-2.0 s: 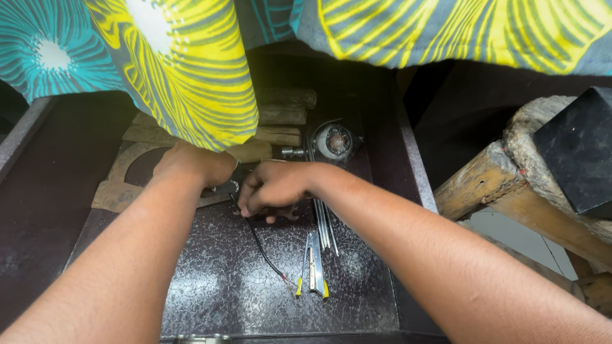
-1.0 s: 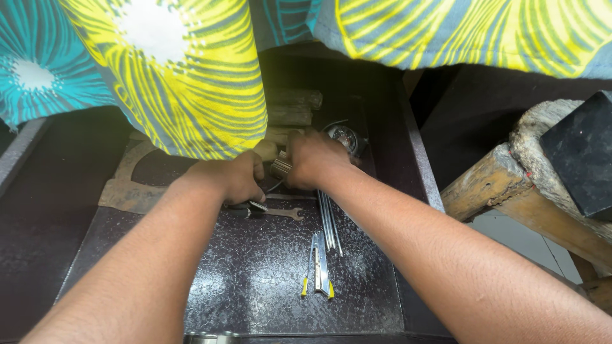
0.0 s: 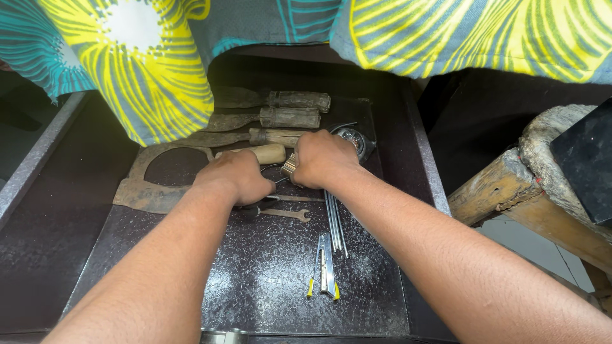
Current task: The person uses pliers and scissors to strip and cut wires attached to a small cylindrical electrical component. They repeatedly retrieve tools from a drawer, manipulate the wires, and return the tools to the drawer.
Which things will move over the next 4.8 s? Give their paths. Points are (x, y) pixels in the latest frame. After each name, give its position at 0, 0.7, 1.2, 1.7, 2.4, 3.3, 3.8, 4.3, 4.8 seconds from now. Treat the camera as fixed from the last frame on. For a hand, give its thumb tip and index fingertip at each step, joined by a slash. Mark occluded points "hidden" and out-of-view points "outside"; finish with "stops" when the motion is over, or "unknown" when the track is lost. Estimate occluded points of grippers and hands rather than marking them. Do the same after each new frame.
small round electric motor: (351, 143) (351, 143) (351, 143) (351, 143) (362, 122) hidden hidden (316, 83) (342, 98)
short black wire: (280, 181) (282, 187) (294, 187) stops
ribbed brass-coloured cylinder: (290, 167) (293, 168) (294, 165) (294, 165) (293, 165) (284, 162) (287, 156) (278, 143) (281, 147)
left hand: (264, 190)/(250, 172) (259, 187)/(251, 168) (262, 193)/(256, 169) (291, 190)/(297, 153) (277, 195)/(283, 166) (262, 170)/(274, 141) (263, 157)/(272, 136) (262, 179)/(266, 158) (248, 179)/(253, 162)
right hand: (299, 178)/(305, 169) (308, 184)/(310, 158) (310, 176)/(304, 154) (303, 174)/(302, 146) (313, 163)/(321, 130) (324, 98)/(338, 80) (329, 98)/(331, 87) (318, 101)/(329, 71) (280, 178)/(294, 124)

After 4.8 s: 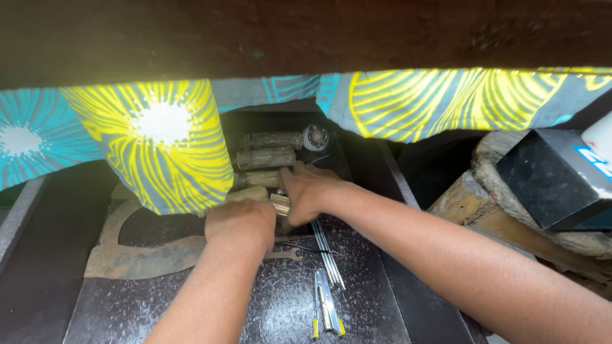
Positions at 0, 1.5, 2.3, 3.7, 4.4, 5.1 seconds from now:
ribbed brass-coloured cylinder: (281, 204) (287, 219) (282, 219) hidden hidden hidden
dark grey cloth with pale edging: hidden (274, 270) (267, 279) hidden (260, 299) (271, 333)
left hand: (255, 242)/(255, 223) (277, 264)/(272, 242) (273, 275)/(265, 256) (284, 231)/(260, 202) outside/(255, 318) (287, 337)/(250, 337)
right hand: (285, 235)/(288, 179) (308, 232)/(301, 209) (299, 228)/(283, 187) (296, 296)/(305, 266) (310, 304)/(297, 290) outside/(250, 304)

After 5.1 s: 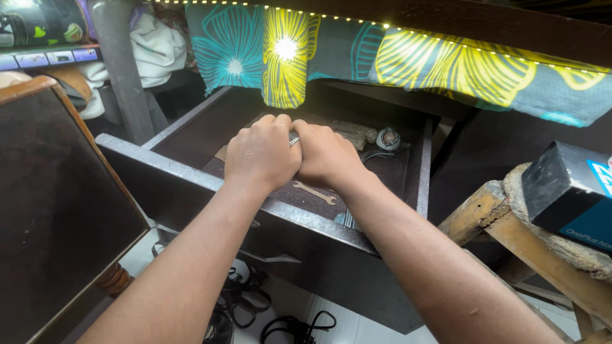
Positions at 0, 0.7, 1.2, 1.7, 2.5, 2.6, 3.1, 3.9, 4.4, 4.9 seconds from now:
dark grey cloth with pale edging: (294, 140) (282, 163) (137, 272) outside outside outside outside outside outside outside
left hand: (299, 137)/(285, 136) (271, 186)/(277, 155) (128, 288)/(114, 265) outside outside outside outside outside outside outside
right hand: (289, 158)/(291, 132) (283, 156)/(283, 142) (176, 264)/(132, 243) outside outside outside outside outside outside outside

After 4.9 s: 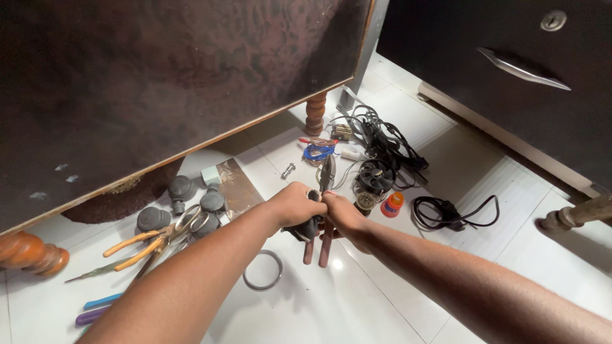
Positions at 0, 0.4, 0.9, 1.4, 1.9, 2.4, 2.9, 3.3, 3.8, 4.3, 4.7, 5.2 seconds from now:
dark grey cloth with pale edging: (306, 224) (303, 182) (341, 179) (310, 174) (311, 204) (306, 222) (303, 215) (300, 220) (295, 224) (284, 224) (273, 224) (297, 206)
pink-handled pliers: (325, 205) (328, 205) (342, 192) (321, 195) (325, 203) (329, 207) (319, 214) (319, 215) (321, 215) (317, 218) (318, 211) (328, 202)
left hand: (323, 209)/(321, 215) (302, 159)/(296, 158) (344, 182)/(344, 171) (301, 180)/(305, 164) (309, 217)/(304, 190) (314, 231)/(310, 219) (300, 229)/(295, 213) (300, 232)/(294, 214) (305, 229)/(304, 225) (296, 220)/(295, 228) (280, 230)/(300, 217) (311, 199)/(297, 209)
right hand: (322, 199)/(312, 211) (320, 214)/(319, 208) (330, 193)/(341, 200) (314, 195)/(328, 189) (327, 215)/(334, 196) (326, 219)/(328, 195) (324, 227)/(334, 220) (337, 221)/(346, 214) (331, 227)/(333, 208) (327, 226)/(337, 212) (332, 220)/(343, 200) (327, 212)/(346, 187)

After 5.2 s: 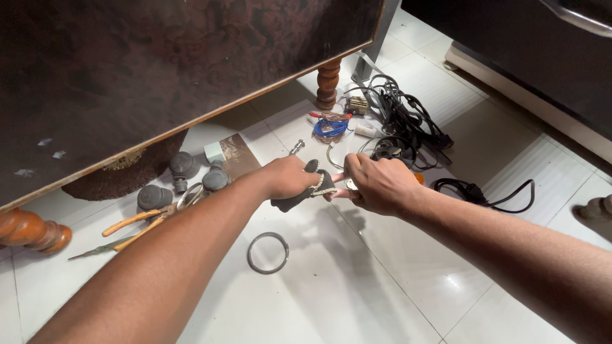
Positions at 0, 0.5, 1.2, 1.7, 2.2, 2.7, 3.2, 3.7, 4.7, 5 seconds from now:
dark grey cloth with pale edging: (304, 189) (283, 205) (290, 206) (315, 179) (311, 188) (278, 201) (265, 152) (310, 166) (316, 227) (308, 222)
pink-handled pliers: (338, 185) (336, 181) (338, 186) (331, 195) (333, 200) (319, 200) (321, 181) (304, 170) (297, 224) (289, 230)
left hand: (319, 182)/(304, 193) (297, 204)/(320, 198) (302, 198)/(310, 203) (319, 187)/(298, 189) (313, 190)/(296, 193) (296, 190)/(282, 202) (261, 133)/(266, 144) (316, 155)/(319, 169) (311, 239)/(309, 212) (306, 225)/(314, 218)
right hand: (336, 196)/(358, 169) (356, 181)/(365, 154) (370, 195)/(361, 161) (351, 222)/(357, 192) (346, 217)/(349, 206) (328, 201)/(332, 193) (318, 201)/(339, 192) (291, 195)/(304, 184) (327, 228)/(337, 218) (338, 219)/(349, 213)

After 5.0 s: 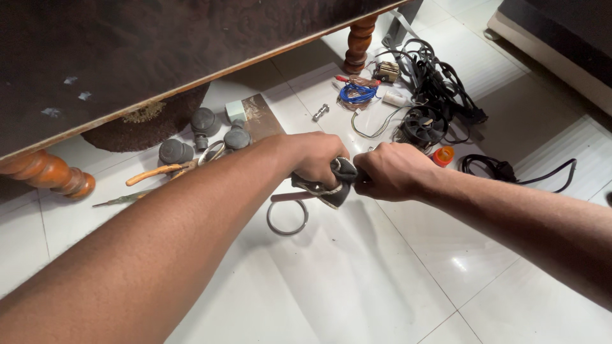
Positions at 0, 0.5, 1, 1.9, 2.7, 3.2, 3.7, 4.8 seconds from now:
dark grey cloth with pale edging: (332, 183) (342, 179) (327, 164) (347, 158) (343, 127) (341, 108) (329, 155) (298, 105)
pink-handled pliers: (311, 191) (327, 189) (329, 175) (365, 149) (378, 151) (368, 153) (361, 150) (365, 166)
left hand: (330, 186)/(338, 181) (336, 178)/(343, 175) (351, 168)/(334, 178) (340, 155)/(334, 146) (275, 141)/(278, 139) (340, 117)/(335, 99) (321, 166)/(328, 148) (292, 108)/(287, 102)
right hand: (363, 184)/(374, 178) (371, 183)/(379, 174) (366, 176)/(380, 162) (376, 163)/(393, 154) (415, 157)/(422, 135) (400, 168)/(410, 145) (387, 170)/(395, 157) (397, 178)/(404, 160)

